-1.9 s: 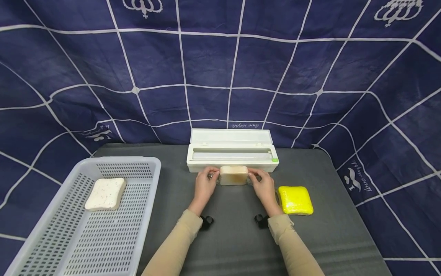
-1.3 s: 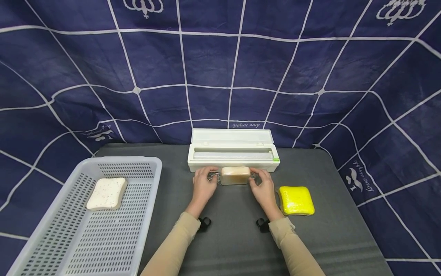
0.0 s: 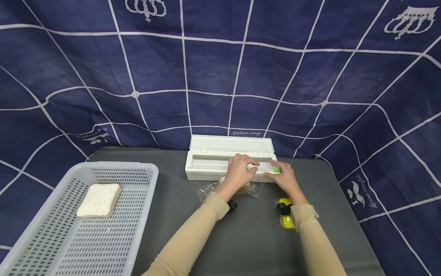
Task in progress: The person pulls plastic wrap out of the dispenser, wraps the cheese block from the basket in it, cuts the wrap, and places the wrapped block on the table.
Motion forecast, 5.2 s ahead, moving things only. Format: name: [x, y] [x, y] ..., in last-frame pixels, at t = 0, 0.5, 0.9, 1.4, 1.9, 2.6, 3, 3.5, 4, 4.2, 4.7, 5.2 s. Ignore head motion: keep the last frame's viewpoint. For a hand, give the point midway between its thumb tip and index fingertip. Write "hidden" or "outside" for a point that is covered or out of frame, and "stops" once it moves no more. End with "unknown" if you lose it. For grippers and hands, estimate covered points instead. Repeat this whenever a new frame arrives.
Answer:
green slide cutter: [276, 169] [276, 169] [276, 172] [276, 172] [270, 170] [227, 169] [206, 168] [190, 167] stops
left hand: [257, 168] [268, 170] [272, 173] [272, 172] [264, 171] [223, 169] [201, 169] [184, 167] [195, 169] [208, 174] [210, 171] [210, 175]
right hand: [267, 169] [267, 172] [269, 173] [269, 175] [267, 174] [267, 173] [266, 172] [267, 172] [267, 174] [268, 175] [261, 175] [258, 177]

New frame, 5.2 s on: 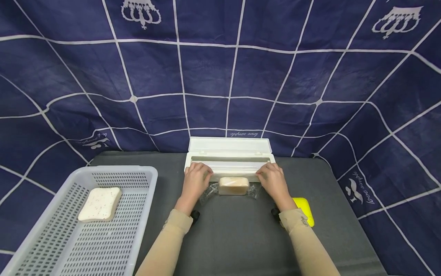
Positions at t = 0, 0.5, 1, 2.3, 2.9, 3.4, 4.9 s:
white block with a toasted brown face: [234, 186] [233, 185] [234, 185] [229, 219] stops
clear plastic wrap sheet: [233, 186] [233, 186] [234, 185] [228, 219] [223, 218] [224, 218] [228, 217]
left hand: [209, 176] [213, 187] [216, 189] [199, 201] [186, 212] [192, 218] [231, 229]
right hand: [256, 176] [253, 188] [246, 191] [244, 206] [231, 220] stops

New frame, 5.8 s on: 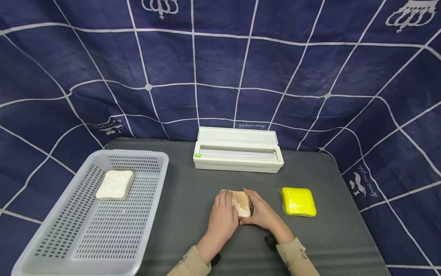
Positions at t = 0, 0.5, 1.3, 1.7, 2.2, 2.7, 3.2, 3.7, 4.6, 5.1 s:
left hand: [231, 202] [237, 203] [220, 208] [222, 207] [222, 207] [221, 208] [213, 198] [214, 197] [218, 214] [214, 212]
right hand: [239, 208] [239, 207] [256, 209] [257, 208] [251, 199] [227, 210] [249, 198] [248, 199] [245, 212] [240, 209]

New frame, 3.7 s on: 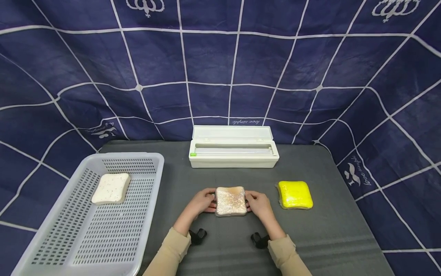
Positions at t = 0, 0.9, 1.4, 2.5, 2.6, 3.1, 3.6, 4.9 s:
white block with a toasted brown face: [231, 201] [231, 203] [232, 203] [304, 227] [307, 228] [305, 225] [298, 222] [298, 222]
clear plastic wrap sheet: [231, 201] [231, 203] [232, 203] [304, 227] [307, 228] [305, 225] [298, 222] [298, 222]
left hand: [212, 194] [216, 211] [212, 210] [200, 199] [200, 199] [201, 201] [201, 201] [218, 174]
right hand: [245, 195] [242, 208] [238, 206] [313, 228] [317, 231] [314, 228] [317, 228] [252, 172]

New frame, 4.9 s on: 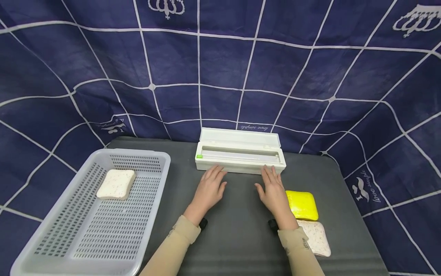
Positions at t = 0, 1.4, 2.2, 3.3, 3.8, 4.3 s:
clear plastic wrap sheet: hidden hidden [242, 153] [245, 140] [248, 133] [249, 126]
left hand: [224, 178] [205, 153] [206, 148] [206, 122] [206, 110] [206, 98]
right hand: [258, 178] [272, 157] [274, 153] [285, 131] [293, 120] [304, 111]

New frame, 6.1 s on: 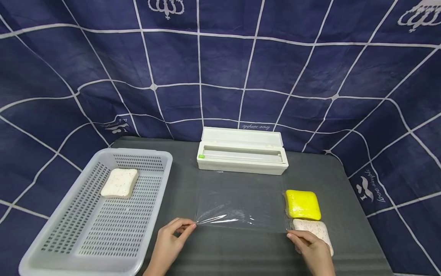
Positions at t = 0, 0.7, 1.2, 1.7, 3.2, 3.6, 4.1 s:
left hand: [191, 230] [194, 230] [194, 232] [194, 232] [190, 231] [170, 215] [104, 178]

